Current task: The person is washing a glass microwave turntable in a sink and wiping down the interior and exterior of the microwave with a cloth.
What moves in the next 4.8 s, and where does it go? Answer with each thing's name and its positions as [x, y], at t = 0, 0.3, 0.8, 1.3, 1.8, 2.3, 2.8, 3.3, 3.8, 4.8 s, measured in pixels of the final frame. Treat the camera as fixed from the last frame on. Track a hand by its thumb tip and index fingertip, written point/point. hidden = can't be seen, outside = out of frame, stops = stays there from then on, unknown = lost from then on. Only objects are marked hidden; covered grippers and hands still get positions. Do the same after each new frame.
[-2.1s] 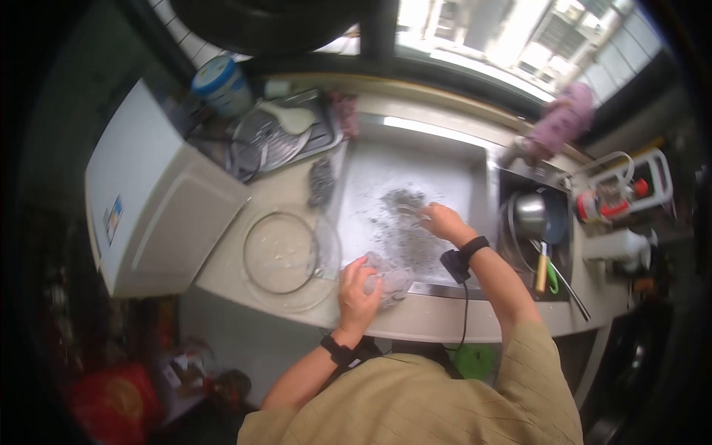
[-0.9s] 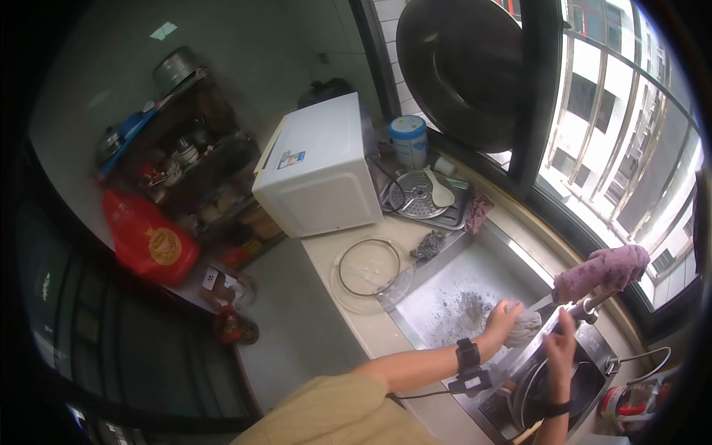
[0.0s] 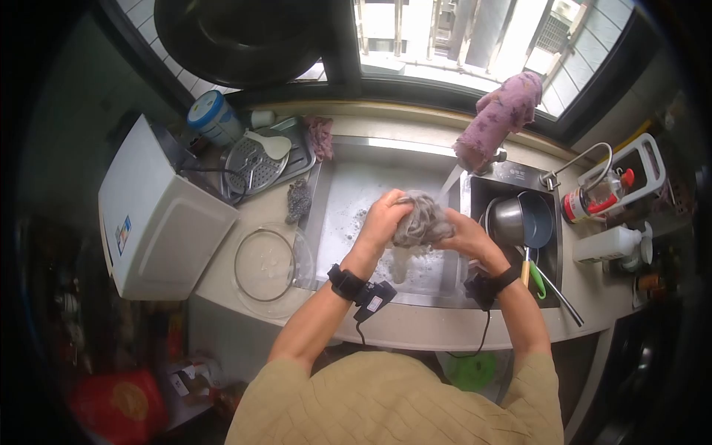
grey cloth: [421, 221] [424, 226] [427, 218] [432, 228] [427, 224] [429, 243] [432, 221] [433, 220] [419, 225] [424, 275]
left hand: [409, 206]/[415, 200] [413, 209]/[426, 205] [402, 221]/[400, 218] [402, 228]/[413, 217] [438, 244]/[419, 212] [418, 228]/[432, 230] [441, 240]/[427, 227] [419, 202]/[424, 200] [418, 216]/[408, 208] [422, 282]/[434, 275]
right hand: [436, 246]/[436, 215] [430, 231]/[429, 207] [427, 211]/[429, 196] [464, 202]/[447, 200] [426, 212]/[433, 201] [449, 215]/[438, 204] [431, 211]/[434, 205] [445, 213]/[454, 201] [444, 214]/[442, 211] [415, 239]/[413, 244]

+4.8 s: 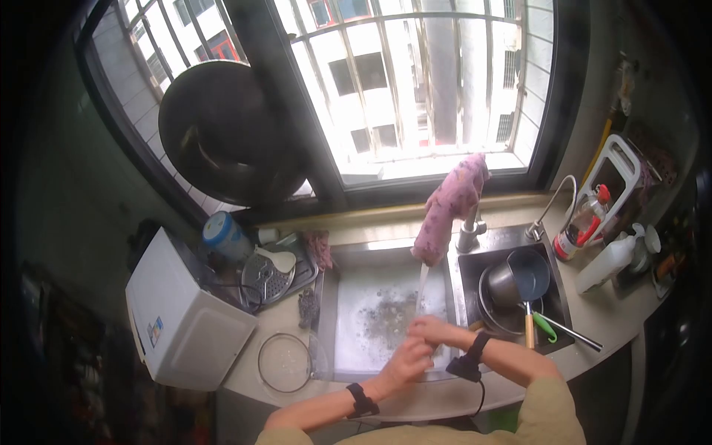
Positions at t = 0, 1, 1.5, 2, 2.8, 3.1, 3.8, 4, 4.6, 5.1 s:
grey cloth: [423, 347] [342, 347] [354, 325] [332, 288] [239, 200] [285, 193] [358, 19] [380, 92] [322, 43] [394, 119]
metal faucet handle: [481, 227] [481, 227] [481, 227] [481, 214] [476, 211] stops
left hand: [420, 354]/[428, 346] [320, 323]/[328, 316] [347, 311]/[353, 300] [318, 252]/[318, 246] [236, 195]/[260, 183] [254, 197]/[258, 175] [325, 48]/[330, 36] [352, 117]/[357, 103] [277, 56]/[277, 34] [362, 146]/[370, 127]
right hand: [411, 318]/[411, 322] [515, 411]/[512, 395] [501, 209]/[499, 210] [477, 176]/[471, 180] [253, 153]/[256, 134] [313, 181]/[313, 162] [379, 37]/[375, 21] [387, 137]/[390, 122] [316, 37]/[325, 14] [394, 136]/[414, 126]

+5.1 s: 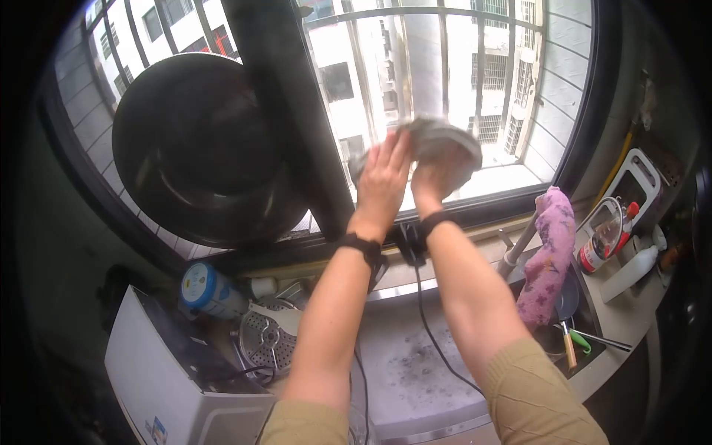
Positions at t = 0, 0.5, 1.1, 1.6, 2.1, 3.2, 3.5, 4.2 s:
grey cloth: [428, 150] [370, 43] [396, 225] [408, 350] [488, 364] [459, 365] [446, 366] [461, 379]
metal faucet handle: [542, 261] [542, 261] [542, 261] [542, 261] [515, 262] stops
left hand: [395, 187]/[405, 162] [301, 98]/[306, 65] [360, 252]/[369, 238] [422, 345]/[430, 336] [484, 348]/[484, 336] [434, 361]/[435, 349] [452, 377]/[443, 364] [447, 369]/[446, 364]
right hand: [420, 170]/[445, 157] [347, 39]/[337, 15] [395, 229]/[395, 213] [457, 330]/[452, 325] [501, 236]/[503, 239] [481, 360]/[472, 350] [475, 385]/[469, 381] [467, 365]/[457, 352]

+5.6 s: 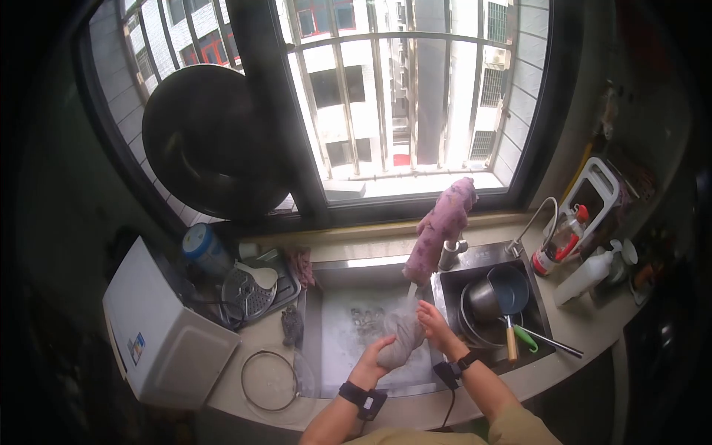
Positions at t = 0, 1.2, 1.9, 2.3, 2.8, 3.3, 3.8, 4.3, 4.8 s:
grey cloth: [402, 339] [402, 324] [406, 355] [411, 360] [409, 349] [348, 401] [282, 431] [292, 430] [280, 395]
glass turntable plate: [275, 385] [275, 385] [275, 385] [275, 385] [275, 385] [275, 385] [274, 379] [288, 386] [379, 330]
turntable roller ring: [269, 380] [269, 380] [269, 380] [269, 380] [269, 380] [269, 380] [271, 378] [291, 384] [384, 323]
left hand: [390, 332]/[401, 331] [391, 321]/[390, 320] [414, 361]/[414, 357] [416, 384]/[414, 381] [414, 373]/[414, 371] [329, 389]/[328, 381] [252, 418]/[252, 413] [265, 410]/[266, 403] [248, 384]/[249, 375]
right hand: [420, 312]/[424, 296] [410, 311]/[417, 304] [403, 336]/[402, 339] [394, 350]/[400, 348] [401, 339]/[405, 340] [365, 398]/[362, 387] [290, 371]/[305, 339] [310, 385]/[311, 374] [409, 324]/[413, 314]

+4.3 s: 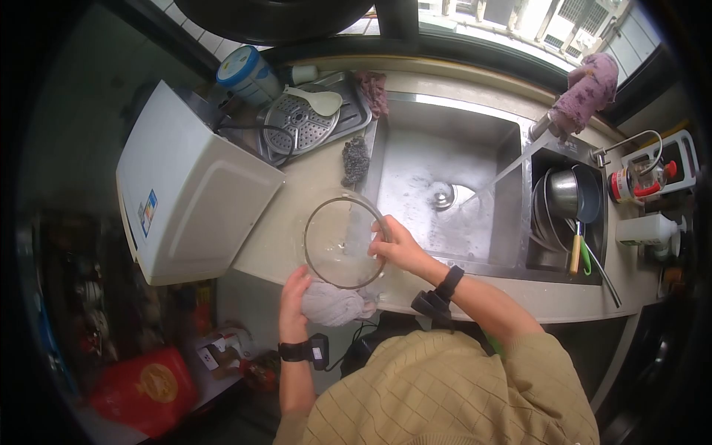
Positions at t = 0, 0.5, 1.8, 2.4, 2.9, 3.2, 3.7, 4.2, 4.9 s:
grey cloth: [334, 303] [328, 256] [310, 234] stops
glass turntable plate: [342, 244] [471, 188] [454, 191] [479, 179] [482, 174] [464, 189] [464, 185] [494, 192] [482, 176]
turntable roller ring: [345, 241] [478, 180] [439, 192] [451, 213] [440, 214] [428, 211] [416, 180] [466, 177] [447, 169]
left hand: [307, 276]/[307, 266] [293, 242]/[293, 229] [435, 191]/[431, 182] [438, 188]/[438, 184] [436, 186]/[437, 187] [436, 196]/[435, 187] [445, 190]/[438, 178] [474, 196]/[474, 188] [459, 200]/[454, 188]
right hand: [373, 245]/[375, 230] [503, 189]/[507, 180] [470, 216]/[479, 195] [510, 196]/[508, 183] [514, 198]/[513, 184] [497, 204]/[494, 203] [494, 203]/[490, 198] [556, 125]/[557, 123] [565, 114]/[558, 111]

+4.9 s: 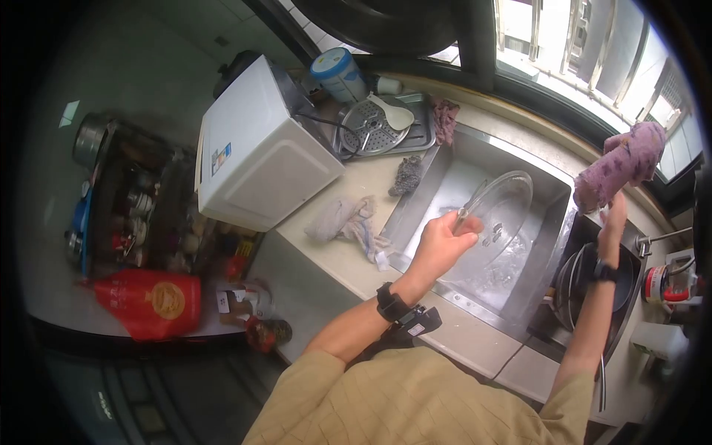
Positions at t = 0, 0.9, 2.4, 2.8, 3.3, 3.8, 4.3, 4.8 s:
grey cloth: [347, 224] [360, 237] [424, 314] [423, 313] [394, 292] [320, 272] [248, 243] [285, 212]
glass turntable plate: [495, 220] [299, 226] [347, 238] [351, 235] stops
turntable roller ring: [473, 206] [269, 219] [341, 239] [345, 237] stops
metal faucet handle: [610, 202] hidden [592, 218] [592, 218] [592, 218] [592, 218] hidden hidden
left hand: [473, 237]/[475, 225] [273, 254]/[271, 242] [337, 262]/[353, 251] [342, 261]/[359, 248] [374, 257]/[382, 243] [294, 239]/[302, 234] [225, 231]/[225, 219] [226, 199]/[215, 183]
right hand: [616, 187]/[611, 183] [354, 243]/[344, 228] [432, 334]/[432, 315] [432, 332]/[432, 313] [390, 289]/[394, 279] [339, 307]/[349, 295] [244, 257]/[245, 240] [288, 217]/[293, 206]

